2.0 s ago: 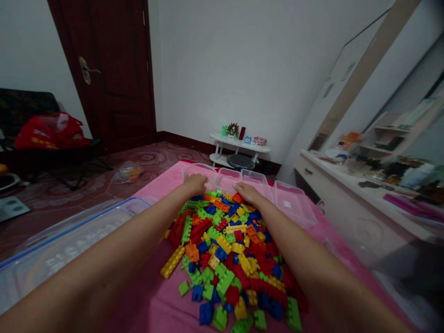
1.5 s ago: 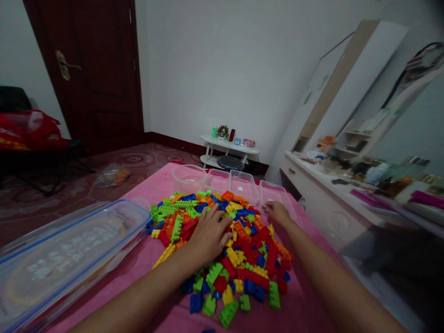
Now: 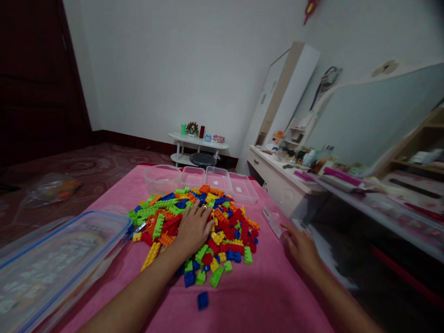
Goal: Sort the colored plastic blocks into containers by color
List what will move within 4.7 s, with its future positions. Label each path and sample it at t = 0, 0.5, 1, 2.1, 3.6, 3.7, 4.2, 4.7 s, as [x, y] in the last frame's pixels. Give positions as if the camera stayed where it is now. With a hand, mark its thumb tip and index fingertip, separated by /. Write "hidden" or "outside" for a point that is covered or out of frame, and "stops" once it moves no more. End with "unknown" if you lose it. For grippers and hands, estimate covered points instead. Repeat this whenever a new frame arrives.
clear plastic container with latch: [283, 225] [265, 220] hidden hidden hidden hidden [267, 214] [267, 214]
long orange block: [253, 224] hidden hidden [246, 199] hidden hidden hidden [259, 209]
orange block: hidden hidden hidden hidden [241, 200] [252, 197] [259, 207] [267, 219]
left hand: [214, 220]/[213, 210] [213, 221]/[214, 210] [214, 221]/[214, 210] [216, 222]/[217, 206] [231, 205]/[231, 200] [232, 210]/[235, 204] [198, 196]/[201, 193] [188, 213]/[185, 211]
right hand: [284, 236]/[279, 224] [259, 225]/[255, 211] [239, 218]/[238, 215] [245, 196]/[245, 194] [239, 202]/[237, 196] [249, 199]/[249, 195] [251, 209]/[248, 207] [237, 225]/[238, 217]

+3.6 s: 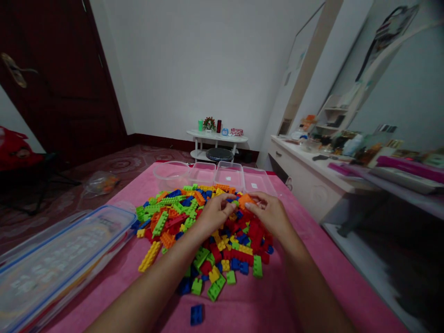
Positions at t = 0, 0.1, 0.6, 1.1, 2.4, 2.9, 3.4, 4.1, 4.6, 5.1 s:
orange block: [245, 201] [263, 197] [273, 211] [284, 226] stops
red block: hidden hidden hidden hidden [249, 204] [233, 208] [206, 174] stops
left hand: [236, 206]/[239, 199] [238, 211]/[242, 204] [201, 194]/[205, 190] [189, 212]/[187, 209] [232, 198]/[233, 195] [229, 200]/[235, 203] [210, 166]/[206, 157] [204, 185]/[205, 187] [206, 201]/[210, 193] [204, 202]/[206, 193]
right hand: [247, 203]/[245, 195] [261, 199]/[261, 193] [263, 211]/[260, 208] [245, 229]/[248, 219] [241, 211]/[239, 198] [237, 205]/[236, 191] [235, 207]/[232, 200] [247, 203]/[243, 201] [217, 226]/[215, 209] [224, 214]/[222, 208]

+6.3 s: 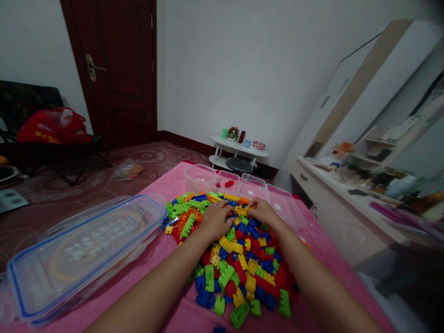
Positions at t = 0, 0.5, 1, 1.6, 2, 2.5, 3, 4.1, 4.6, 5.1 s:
long yellow block: [243, 209] [261, 183] [251, 183] stops
light orange block: hidden hidden hidden [232, 195] [242, 196] [287, 205] [305, 210] hidden [283, 211] [283, 211]
yellow block: hidden hidden hidden hidden hidden hidden hidden [235, 203] [245, 210] [266, 206]
left hand: [234, 219]/[234, 211] [234, 219]/[234, 212] [234, 219]/[235, 211] [234, 219]/[234, 211] [234, 219]/[235, 211] [234, 219]/[235, 212] [234, 219]/[235, 212] [248, 209]/[244, 204] [256, 214]/[251, 204] [239, 196]/[235, 193]
right hand: [249, 212]/[249, 207] [262, 188]/[263, 183] [246, 206]/[247, 199] [234, 198]/[234, 192] [240, 199]/[241, 197] [286, 209]/[288, 206] [303, 213]/[304, 212] unknown

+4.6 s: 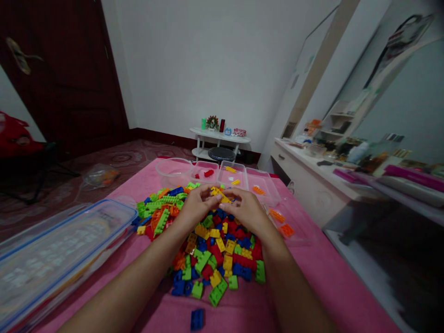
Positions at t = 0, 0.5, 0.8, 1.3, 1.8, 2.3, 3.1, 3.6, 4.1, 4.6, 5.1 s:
yellow block: [221, 195] [243, 188] [225, 174] stops
orange studded block: hidden [175, 256] [175, 256] [175, 259] [217, 206] [217, 196] [260, 209] [281, 215] stops
narrow orange block: hidden hidden hidden hidden hidden [210, 195] hidden hidden hidden [276, 219] [276, 219]
left hand: [225, 197]/[223, 188] [207, 182]/[206, 181] [197, 176]/[197, 173] [187, 169]/[187, 165] [203, 201]/[210, 193] [209, 185]/[211, 183] [218, 206]/[222, 201] [225, 220]/[225, 212] [216, 224]/[222, 217] [215, 212]/[218, 212] [221, 198]/[219, 203]
right hand: [221, 205]/[219, 193] [242, 198]/[245, 189] [207, 210]/[207, 196] [173, 267]/[167, 258] [222, 214]/[213, 200] [220, 207]/[221, 180] [277, 205]/[282, 196] [245, 220]/[240, 207] [239, 216]/[236, 212] [236, 235]/[230, 222] [236, 229]/[233, 222]

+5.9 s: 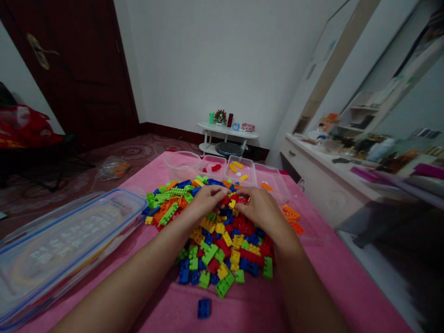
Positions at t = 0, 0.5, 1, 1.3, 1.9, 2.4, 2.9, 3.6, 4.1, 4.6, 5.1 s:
small red block: [239, 198] [227, 183] [215, 168] hidden hidden hidden hidden hidden hidden hidden hidden
tiny yellow block: [232, 203] [217, 197] hidden hidden hidden hidden hidden hidden hidden hidden hidden
blue block: hidden hidden hidden hidden [234, 205] [228, 197] [233, 194] hidden hidden hidden hidden
left hand: [229, 191]/[232, 195] [223, 184]/[229, 189] unknown
right hand: [237, 204]/[233, 196] [244, 185]/[244, 179] [248, 184]/[244, 183] [242, 195]/[237, 192] [236, 208]/[232, 200] [233, 200]/[232, 191] [226, 203]/[227, 189] [234, 207]/[228, 204] [224, 208]/[219, 192] [227, 217]/[221, 206] [243, 232]/[244, 229]

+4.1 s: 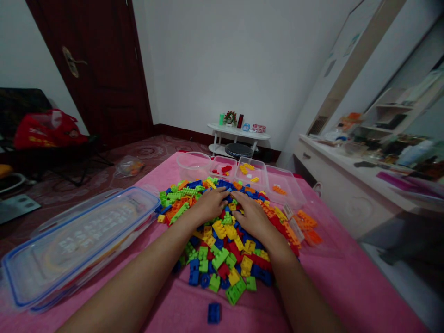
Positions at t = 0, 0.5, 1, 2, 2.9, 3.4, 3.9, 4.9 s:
left hand: [226, 202]/[232, 193] [221, 216]/[227, 211] [229, 208]/[230, 203] [237, 192]/[234, 199] [227, 193]/[228, 191] [220, 184]/[220, 186] [194, 178]/[197, 172] [193, 189]/[197, 183]
right hand: [235, 211]/[230, 194] [238, 219]/[231, 208] [255, 237]/[256, 233] [255, 204]/[246, 189] [255, 196]/[250, 186] [241, 194]/[241, 196] [237, 190]/[230, 182] [236, 209]/[231, 202]

